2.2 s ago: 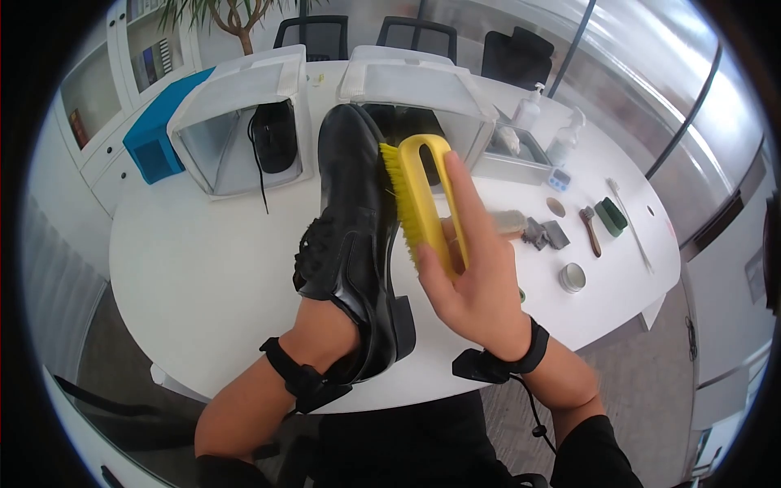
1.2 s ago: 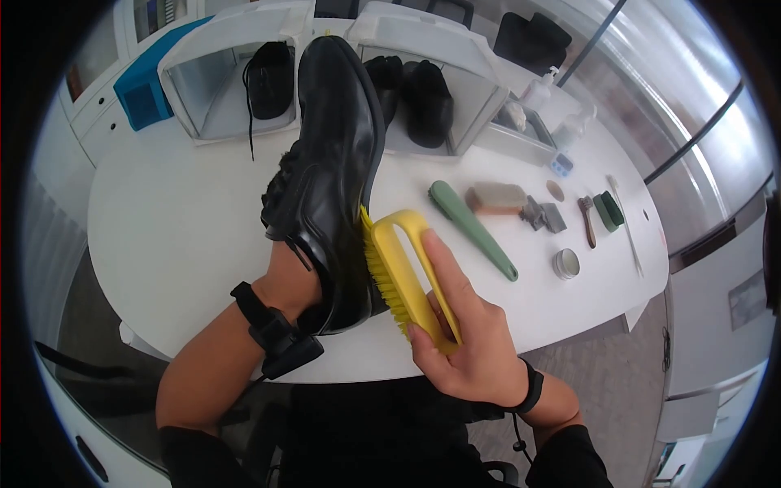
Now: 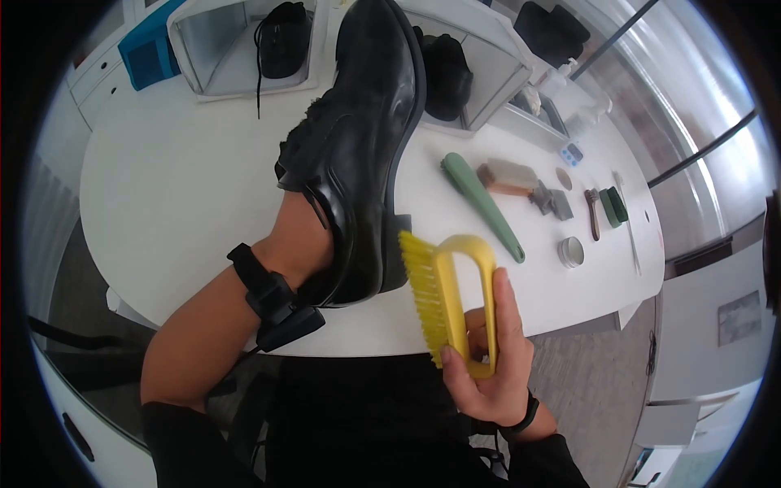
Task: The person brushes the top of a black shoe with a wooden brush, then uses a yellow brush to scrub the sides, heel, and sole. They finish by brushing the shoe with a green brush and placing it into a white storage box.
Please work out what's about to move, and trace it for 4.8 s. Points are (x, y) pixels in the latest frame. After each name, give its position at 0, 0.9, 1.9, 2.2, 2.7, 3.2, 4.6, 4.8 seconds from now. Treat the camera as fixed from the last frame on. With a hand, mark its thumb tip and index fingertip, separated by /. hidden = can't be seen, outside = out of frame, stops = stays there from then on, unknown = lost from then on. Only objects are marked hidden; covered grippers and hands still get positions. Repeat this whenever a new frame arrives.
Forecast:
black leather lace-up shoe: (359, 152) (355, 153) (356, 157) (359, 157) (356, 161) (362, 164) (372, 180) (368, 189)
yellow scrub brush: (447, 299) (450, 300) (459, 256) (427, 275) (462, 257) (470, 264) (452, 249) (460, 258)
left hand: (346, 173)/(357, 139) (328, 157)/(373, 140) (315, 152)/(380, 143) (310, 146)/(368, 134) (352, 170)/(375, 146) (332, 155)/(374, 145) (336, 163)/(380, 169) (329, 154)/(365, 171)
right hand: (446, 353)/(490, 269) (454, 346)/(497, 261) (458, 295)/(497, 221) (430, 330)/(477, 243) (458, 300)/(508, 224) (466, 308)/(513, 230) (453, 274)/(487, 211) (457, 283)/(494, 223)

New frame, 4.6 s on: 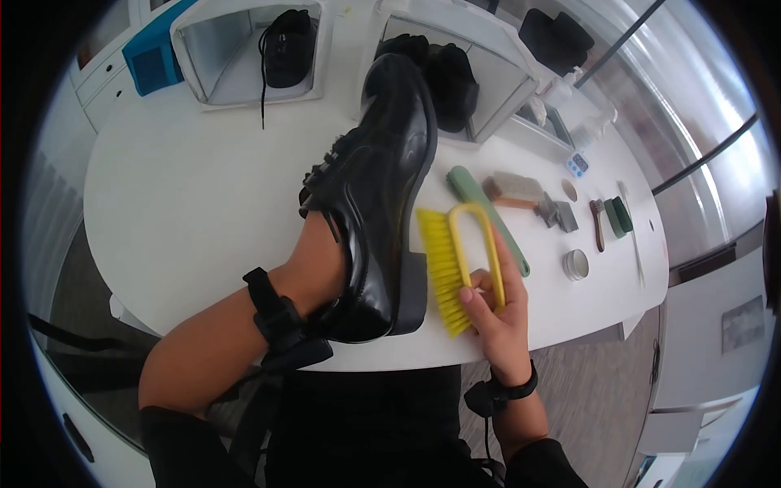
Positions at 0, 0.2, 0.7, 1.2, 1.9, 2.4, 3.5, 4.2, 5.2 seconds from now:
black leather lace-up shoe: (377, 195) (373, 203) (371, 207) (373, 206) (373, 206) (373, 207) (333, 201) (301, 174) (289, 172)
yellow scrub brush: (458, 265) (465, 274) (452, 278) (450, 280) (451, 279) (452, 280) (458, 275) (477, 270) (477, 260)
left hand: (341, 178)/(385, 183) (334, 168)/(370, 184) (337, 170)/(377, 182) (339, 166)/(377, 176) (340, 171)/(373, 176) (336, 172)/(377, 186) (282, 184)/(316, 170) (232, 165)/(292, 153) (231, 163)/(275, 155)
right hand: (458, 290)/(492, 226) (462, 299)/(499, 239) (451, 308)/(487, 243) (450, 309)/(486, 245) (450, 309)/(486, 245) (450, 309)/(486, 246) (461, 305)/(498, 242) (474, 306)/(505, 243) (472, 299)/(509, 241)

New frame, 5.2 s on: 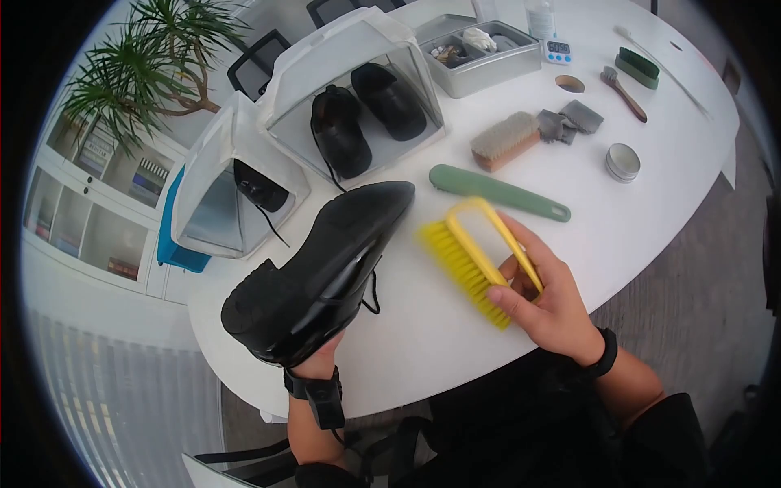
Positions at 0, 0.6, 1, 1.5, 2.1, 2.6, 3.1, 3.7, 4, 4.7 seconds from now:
black leather lace-up shoe: (317, 271) (316, 273) (315, 316) (329, 335) (354, 330) (358, 301) (373, 270) (403, 249) (400, 285) (338, 237)
yellow scrub brush: (477, 256) (440, 217) (428, 244) (418, 250) (430, 299) (456, 379) outside (445, 378) (532, 328) (389, 295)
left hand: (274, 295)/(300, 267) (274, 282)/(296, 254) (279, 337)/(292, 302) (336, 356)/(320, 318) (402, 334)/(377, 306) (407, 300)/(395, 271) (392, 271)/(397, 257) (357, 240)/(398, 230) (399, 252)/(409, 233) (297, 254)/(329, 222)
right hand: (493, 294)/(502, 214) (442, 236)/(451, 184) (428, 256)/(445, 213) (417, 252)/(421, 235) (431, 312)/(420, 287) (463, 408)/(440, 347) outside/(471, 415) (517, 365)/(451, 407) (567, 350)/(551, 350) (459, 304)/(369, 229)

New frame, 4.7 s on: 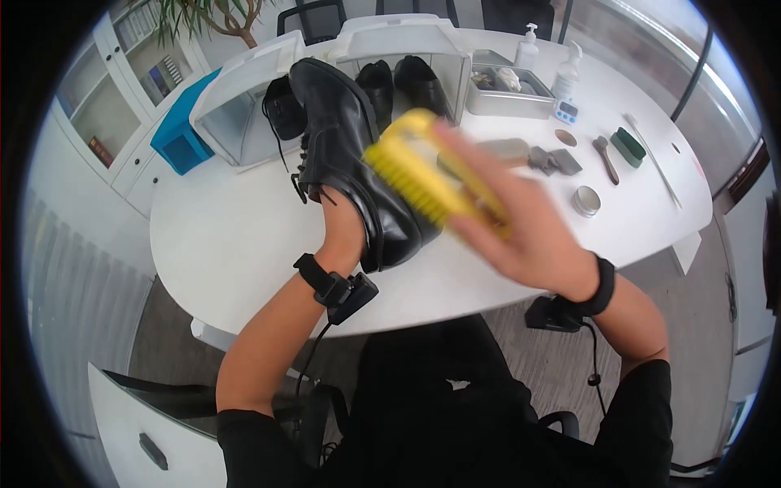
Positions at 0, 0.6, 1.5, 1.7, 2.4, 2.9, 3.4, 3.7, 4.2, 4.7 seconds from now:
black leather lace-up shoe: (351, 168) (345, 172) (365, 167) (355, 180) (362, 195) (354, 188) stops
yellow scrub brush: (427, 173) (405, 64) (424, 51) (387, 119) (418, 149) (404, 169) (422, 152) (418, 164) (418, 161) (428, 150)
left hand: (316, 164)/(346, 156) (342, 180)/(374, 169) (392, 224)/(394, 198) (379, 201)/(377, 179) (374, 212)/(361, 193) (380, 210)/(366, 186) (375, 210)/(364, 187) (370, 208)/(361, 188) (368, 201)/(363, 186) (347, 190)/(346, 183)
right hand: (463, 207)/(449, 117) (416, 96)/(424, 32) (436, 84)/(447, 17) (406, 148)/(406, 76) (431, 167)/(434, 108) (425, 186)/(411, 122) (438, 171)/(427, 115) (429, 175)/(417, 121) (430, 172)/(422, 120) (441, 166)/(436, 108)

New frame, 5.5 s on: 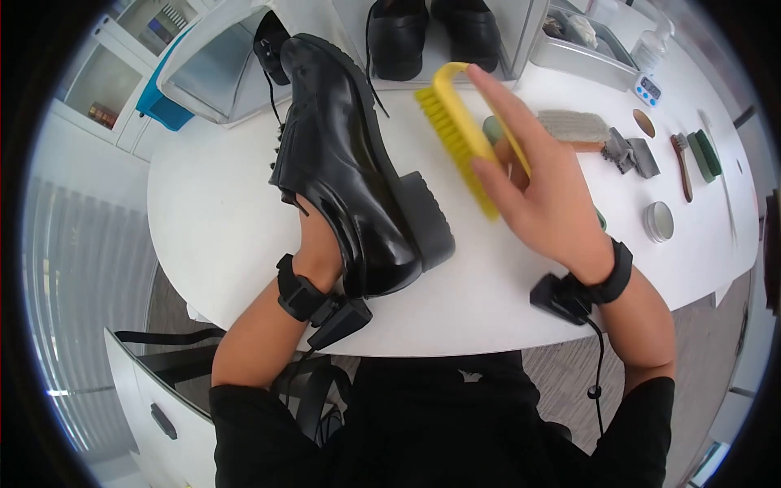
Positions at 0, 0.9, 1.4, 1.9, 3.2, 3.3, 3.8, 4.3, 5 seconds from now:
yellow scrub brush: (467, 137) (439, 162) (440, 165) (438, 166) stops
left hand: (303, 163)/(346, 155) (352, 175)/(371, 148) (336, 161)/(372, 145) (324, 156)/(374, 145) (316, 155)/(373, 144) (314, 155)/(373, 145) unknown
right hand: (483, 171)/(473, 75) (458, 191)/(442, 99) (458, 202)/(444, 107) (457, 195)/(439, 105) (452, 204)/(442, 110) stops

